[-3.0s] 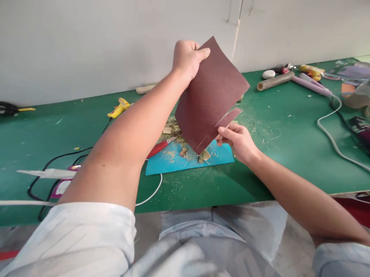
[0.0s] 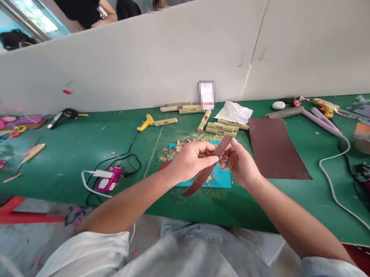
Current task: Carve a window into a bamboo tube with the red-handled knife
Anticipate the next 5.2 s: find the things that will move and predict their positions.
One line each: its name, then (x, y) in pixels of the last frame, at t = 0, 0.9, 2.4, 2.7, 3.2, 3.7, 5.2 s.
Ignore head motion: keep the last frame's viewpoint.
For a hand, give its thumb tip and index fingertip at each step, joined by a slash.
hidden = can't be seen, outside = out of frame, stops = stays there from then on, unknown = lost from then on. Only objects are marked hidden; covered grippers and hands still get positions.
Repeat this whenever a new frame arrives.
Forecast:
long narrow sandpaper strip: (209, 167) (189, 186) (180, 194) (180, 193) (178, 197) hidden hidden
small folded sandpaper piece: hidden hidden hidden hidden (199, 168) (195, 171) (205, 174)
left hand: (220, 159)/(223, 157) (186, 167)/(189, 168) (188, 169)/(182, 179) (192, 170)/(182, 179) (200, 175)/(198, 180) (198, 178)/(193, 187) (176, 145)/(179, 140)
right hand: (232, 140)/(222, 154) (183, 173)/(190, 166) (186, 175)/(193, 178) (193, 172)/(198, 176) (203, 168)/(206, 165) (200, 174)/(197, 164) (206, 164)/(203, 172)

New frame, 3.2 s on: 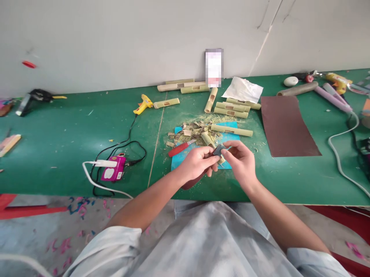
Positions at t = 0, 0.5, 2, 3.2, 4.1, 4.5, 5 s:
long narrow sandpaper strip: (194, 180) hidden hidden (158, 140) stops
small folded sandpaper piece: (218, 150) (215, 153) (223, 156) (203, 141) (203, 142) hidden hidden
green bamboo tube with a cut window: (210, 142) (210, 142) (210, 142) (216, 150) stops
left hand: (221, 157)/(217, 162) (220, 160)/(214, 169) (186, 127)/(188, 122) (204, 141)/(206, 138) (205, 144)/(206, 141) stops
right hand: (223, 150)/(225, 147) (221, 156)/(217, 146) (224, 146)/(219, 155) (218, 157)/(220, 151) (216, 157)/(216, 152) stops

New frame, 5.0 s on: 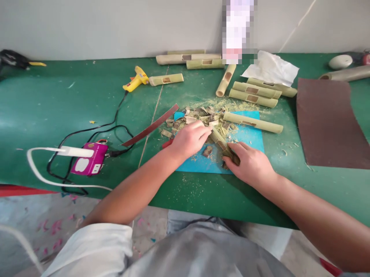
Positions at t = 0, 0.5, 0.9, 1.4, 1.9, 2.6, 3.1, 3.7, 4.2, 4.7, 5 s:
small folded sandpaper piece: hidden hidden hidden hidden hidden hidden hidden hidden (216, 162) (201, 198) (161, 172)
left hand: (214, 137)/(216, 135) (215, 137)/(216, 137) (214, 136)/(215, 137) (214, 137)/(215, 139) (215, 137)/(217, 136) (212, 134)/(216, 130) (212, 133)/(216, 129) (215, 135)/(217, 132) (213, 165)/(221, 159) (204, 198)/(204, 198) (168, 171)/(166, 174)

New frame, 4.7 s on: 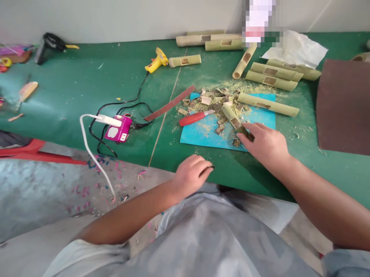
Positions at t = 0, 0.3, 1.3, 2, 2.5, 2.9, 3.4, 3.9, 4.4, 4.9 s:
small folded sandpaper piece: (209, 168) (176, 143) (208, 155) (221, 105) (222, 109) (228, 110) hidden hidden hidden hidden
left hand: (212, 169)/(212, 169) (182, 143)/(180, 146) (211, 156)/(209, 157) (218, 106)/(221, 101) (226, 113)/(230, 106) (228, 113)/(233, 110) (230, 113)/(231, 113) stops
right hand: (240, 135)/(242, 128) (240, 135)/(242, 128) (241, 135)/(242, 129) (241, 135)/(243, 126) (243, 133)/(245, 132) (243, 134)/(249, 138) stops

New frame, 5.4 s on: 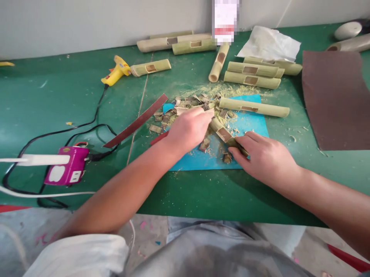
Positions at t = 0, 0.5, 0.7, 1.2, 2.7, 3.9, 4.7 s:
small folded sandpaper piece: hidden hidden hidden hidden (202, 113) (212, 130) (216, 129)
left hand: (215, 125)/(217, 124) (214, 125)/(216, 125) (212, 124)/(216, 121) (215, 128)/(217, 126) (200, 114)/(207, 111) (214, 128)/(217, 125) (219, 135)/(222, 130)

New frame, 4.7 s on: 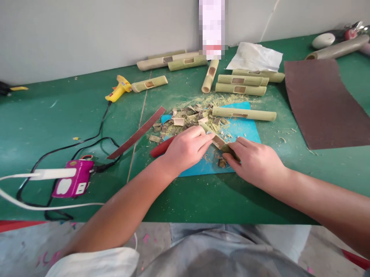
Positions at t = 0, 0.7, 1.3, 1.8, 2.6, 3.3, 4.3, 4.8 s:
left hand: (212, 141)/(216, 136) (212, 140)/(217, 135) (214, 138)/(217, 135) (214, 139)/(215, 138) (214, 140)/(216, 137) (205, 133)/(209, 129) (210, 140)/(217, 133) (212, 140)/(217, 135)

